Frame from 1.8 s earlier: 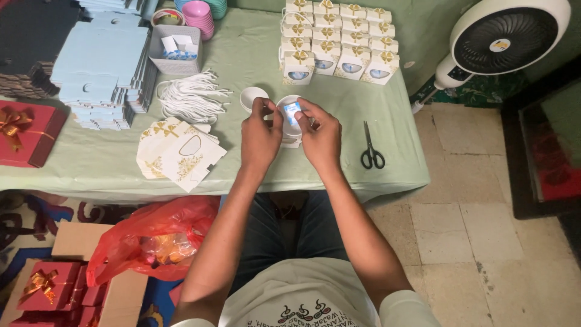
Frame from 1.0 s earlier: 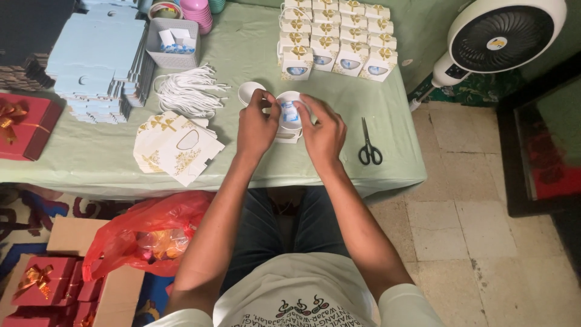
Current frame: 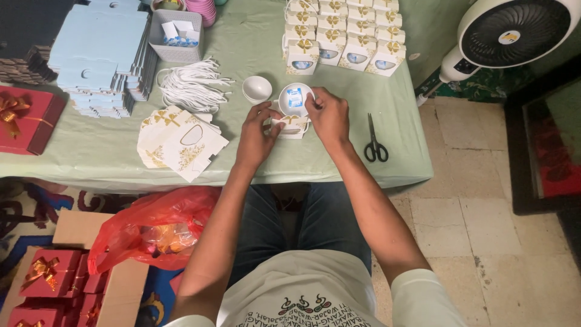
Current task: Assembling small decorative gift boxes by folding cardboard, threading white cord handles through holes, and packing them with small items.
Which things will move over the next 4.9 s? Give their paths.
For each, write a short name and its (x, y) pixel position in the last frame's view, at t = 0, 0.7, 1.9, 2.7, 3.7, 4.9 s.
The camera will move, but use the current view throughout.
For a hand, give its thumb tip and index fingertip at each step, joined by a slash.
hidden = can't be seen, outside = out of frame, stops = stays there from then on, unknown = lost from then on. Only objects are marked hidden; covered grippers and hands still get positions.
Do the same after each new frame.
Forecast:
small blue and white packet: (294, 98) (291, 111) hidden hidden hidden hidden
small white bowl: (296, 100) (291, 111) (293, 115) hidden hidden hidden
right hand: (311, 97)/(309, 94) (305, 112)/(303, 103) (310, 114)/(312, 112) (295, 128)/(300, 116) (302, 119)/(303, 123) (296, 115)/(308, 111)

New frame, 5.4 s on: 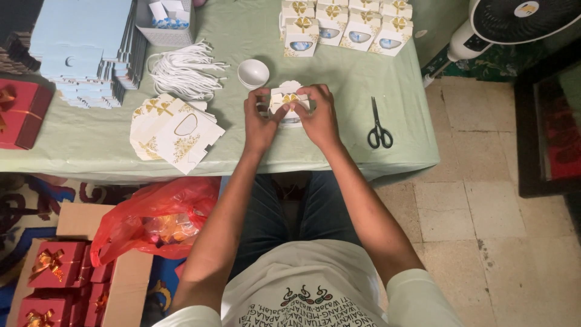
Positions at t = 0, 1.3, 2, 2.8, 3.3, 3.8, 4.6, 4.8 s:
left hand: (288, 105)/(268, 91) (284, 122)/(276, 114) (275, 112)/(275, 113) (280, 110)/(275, 112) (282, 109)/(273, 106) (282, 97)/(280, 89) (288, 111)/(282, 105) (288, 112)/(282, 106)
right hand: (292, 104)/(299, 94) (272, 100)/(278, 107) (280, 103)/(280, 105) (303, 93)/(303, 87) (302, 108)/(303, 99) (304, 107)/(307, 103) stops

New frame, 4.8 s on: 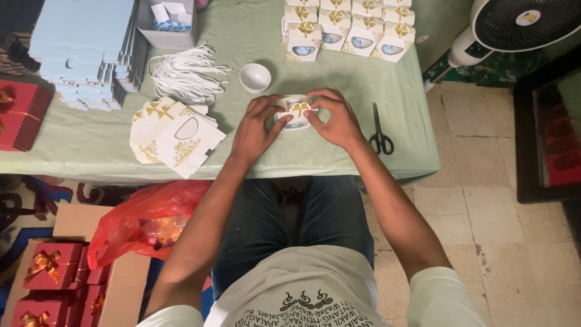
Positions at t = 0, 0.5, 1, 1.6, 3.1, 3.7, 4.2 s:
left hand: (290, 117)/(284, 112) (292, 118)/(289, 108) (293, 118)/(287, 115) (292, 119)/(287, 117) (292, 114)/(296, 110) (294, 123)/(296, 119) (290, 126)/(294, 123)
right hand: (308, 113)/(310, 111) (307, 115)/(310, 115) (303, 118)/(307, 104) (303, 117)/(302, 111) (313, 108)/(303, 111) (299, 111)/(281, 115) (305, 120)/(280, 106)

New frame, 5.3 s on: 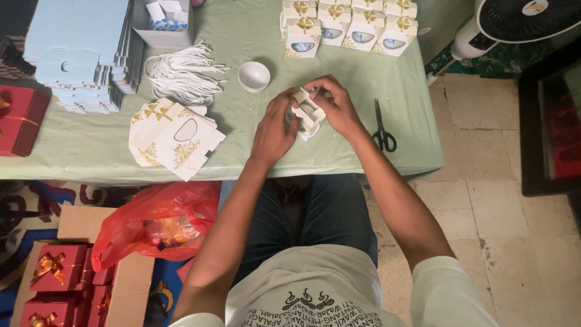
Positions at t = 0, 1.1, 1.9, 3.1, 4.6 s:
white and gold gift box with window: (307, 114) (310, 128) (312, 121) (319, 130) (305, 127)
left hand: (296, 115)/(297, 111) (306, 131)/(298, 123) (322, 114)/(305, 102) (317, 123)/(318, 124) (311, 124)/(302, 117)
right hand: (311, 94)/(306, 86) (319, 135)/(311, 117) (321, 115)/(312, 100) (319, 128)/(315, 108) (315, 114)/(311, 108)

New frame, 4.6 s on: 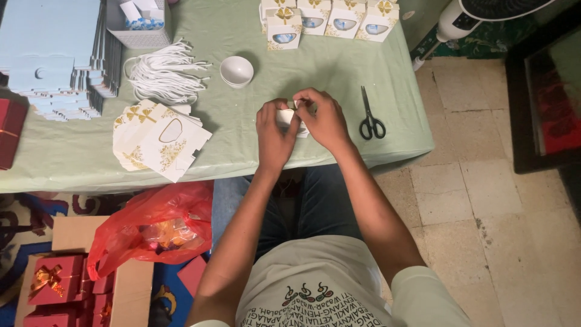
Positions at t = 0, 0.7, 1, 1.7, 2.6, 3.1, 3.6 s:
left hand: (297, 116)/(287, 109) (294, 114)/(285, 103) (292, 112)/(288, 108) (290, 104)/(293, 103) (286, 101)/(293, 101) (294, 107)/(303, 99) (295, 112)/(296, 92)
right hand: (300, 105)/(296, 99) (299, 108)/(295, 94) (295, 110)/(294, 98) (298, 119)/(291, 104) (293, 126)/(290, 113) (298, 125)/(294, 116) (303, 130)/(299, 127)

